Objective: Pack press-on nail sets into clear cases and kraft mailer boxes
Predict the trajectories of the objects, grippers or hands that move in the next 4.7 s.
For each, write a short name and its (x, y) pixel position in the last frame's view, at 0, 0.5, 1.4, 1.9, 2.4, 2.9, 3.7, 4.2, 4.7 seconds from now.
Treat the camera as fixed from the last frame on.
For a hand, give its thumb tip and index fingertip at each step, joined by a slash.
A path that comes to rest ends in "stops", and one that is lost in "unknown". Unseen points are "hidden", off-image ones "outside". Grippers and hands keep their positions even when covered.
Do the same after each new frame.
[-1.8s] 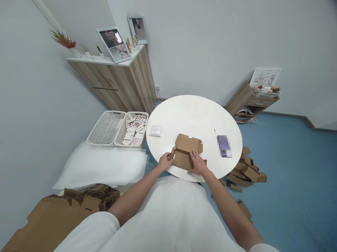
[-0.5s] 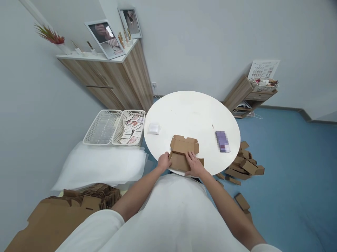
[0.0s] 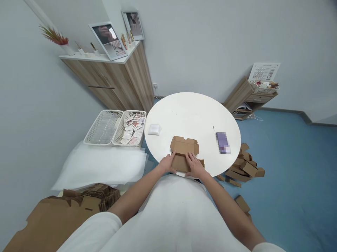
kraft mailer box: (183, 155) (185, 156) (184, 156) (183, 155) (183, 156) (187, 155) (192, 151) (194, 143) (194, 144)
left hand: (176, 174)/(175, 152) (174, 174)/(175, 151) (177, 177)/(176, 154) (180, 175)/(176, 154) (182, 174)/(176, 153) (185, 172)/(179, 152) (192, 165)/(183, 148) (190, 160)/(187, 147) (189, 161)/(184, 148)
right hand: (186, 177)/(185, 154) (199, 166)/(206, 159) (194, 165)/(195, 161) (195, 164)/(195, 163) (196, 165)/(196, 160) (199, 165)/(199, 160) (204, 161)/(204, 156) (205, 157)/(206, 150) (204, 159)/(208, 150)

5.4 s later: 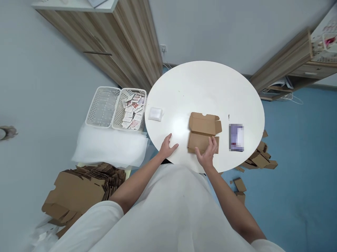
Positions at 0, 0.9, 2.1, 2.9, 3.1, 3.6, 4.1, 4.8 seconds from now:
white foam-wrapped packet: (155, 113) (155, 116) (204, 143) (204, 151) stops
left hand: (176, 144)/(171, 133) (154, 120)/(153, 117) (199, 152)/(197, 140) (194, 144)/(191, 134) (193, 141)/(184, 131) (195, 145)/(188, 137) (195, 147)/(189, 139) (193, 144)/(190, 131)
right hand: (197, 148)/(209, 138) (159, 120)/(163, 117) (206, 148)/(206, 141) (218, 148)/(218, 144) (222, 147)/(219, 145) (213, 148)/(217, 144) (215, 146)/(214, 145) (212, 149)/(213, 139)

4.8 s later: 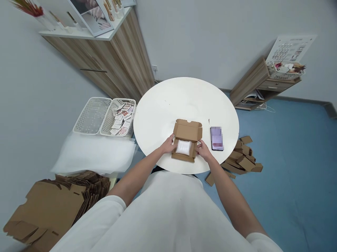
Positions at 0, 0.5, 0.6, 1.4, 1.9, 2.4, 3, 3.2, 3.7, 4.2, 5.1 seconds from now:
kraft mailer box: (186, 141) (187, 141) (187, 142) (186, 147) (186, 148) (187, 149) (186, 152) (187, 152) (188, 153) (189, 152) (186, 153)
left hand: (177, 146)/(175, 134) (176, 147)/(176, 138) (176, 147)/(177, 139) (176, 136)/(176, 141) (176, 139)/(177, 141) (173, 135)/(176, 141) (177, 138)/(177, 143) (178, 141)/(178, 144) (180, 151)/(177, 147) (178, 147)/(178, 148) (177, 164)/(175, 145)
right hand: (195, 149)/(196, 141) (196, 149)/(198, 144) (196, 150)/(198, 147) (196, 155)/(197, 147) (197, 154)/(195, 146) (201, 153)/(199, 143) (206, 140)/(199, 146) (202, 142)/(199, 145) (199, 153)/(197, 150) (203, 149)/(200, 146) (196, 167)/(200, 148)

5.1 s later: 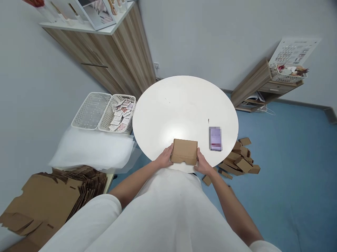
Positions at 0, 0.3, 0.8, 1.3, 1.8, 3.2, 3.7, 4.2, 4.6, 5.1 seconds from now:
kraft mailer box: (184, 152) (184, 149) (186, 144) (186, 146) (186, 147) (184, 148) stops
left hand: (175, 163)/(174, 144) (175, 155)/(175, 141) (177, 144)/(176, 135) (178, 145)/(177, 139) (178, 147)/(176, 138) (174, 147)/(173, 143) (173, 145)/(174, 148) (172, 145)/(171, 150) (172, 145)/(172, 144) (169, 151)/(171, 148)
right hand: (194, 166)/(199, 147) (194, 159)/(197, 144) (199, 142)/(197, 141) (198, 149)/(196, 144) (197, 152)/(196, 144) (197, 151)/(197, 145) (198, 150)/(198, 144) (197, 151)/(198, 145) (197, 151)/(198, 145) (193, 157)/(195, 150)

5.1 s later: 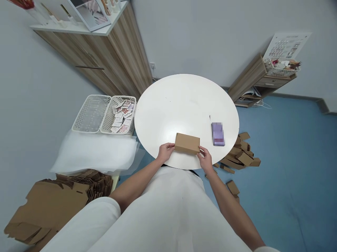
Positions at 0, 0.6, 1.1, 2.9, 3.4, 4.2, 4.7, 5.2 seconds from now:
kraft mailer box: (187, 143) (183, 153) (183, 153) hidden hidden hidden hidden hidden
left hand: (174, 148)/(175, 145) (172, 153)/(173, 148) (171, 153)/(174, 150) (241, 160)/(237, 152) (167, 148)/(166, 143) (131, 161)/(130, 158) (112, 156)/(113, 151) (109, 146)/(111, 141)
right hand: (198, 153)/(199, 146) (191, 160)/(196, 152) (191, 161)/(195, 153) (253, 158)/(261, 154) (188, 147)/(188, 142) (141, 153)/(142, 152) (121, 145)/(124, 143) (122, 135)/(123, 132)

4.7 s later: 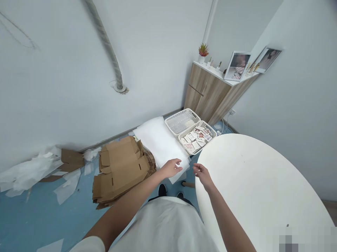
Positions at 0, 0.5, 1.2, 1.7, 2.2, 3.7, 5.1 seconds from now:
press-on nail card: hidden hidden (199, 136) (196, 137) (192, 145) (250, 227) (206, 171)
left hand: (182, 169)/(182, 163) (183, 157)/(184, 153) (199, 137)/(199, 132) (195, 138)/(193, 134) (192, 144)/(193, 138) (241, 229)/(250, 215) (201, 171)/(206, 164)
right hand: (194, 168)/(193, 165) (195, 157)/(195, 154) (201, 140)/(200, 137) (199, 139)/(199, 137) (196, 145)/(197, 145) (251, 243)/(259, 227) (206, 178)/(211, 171)

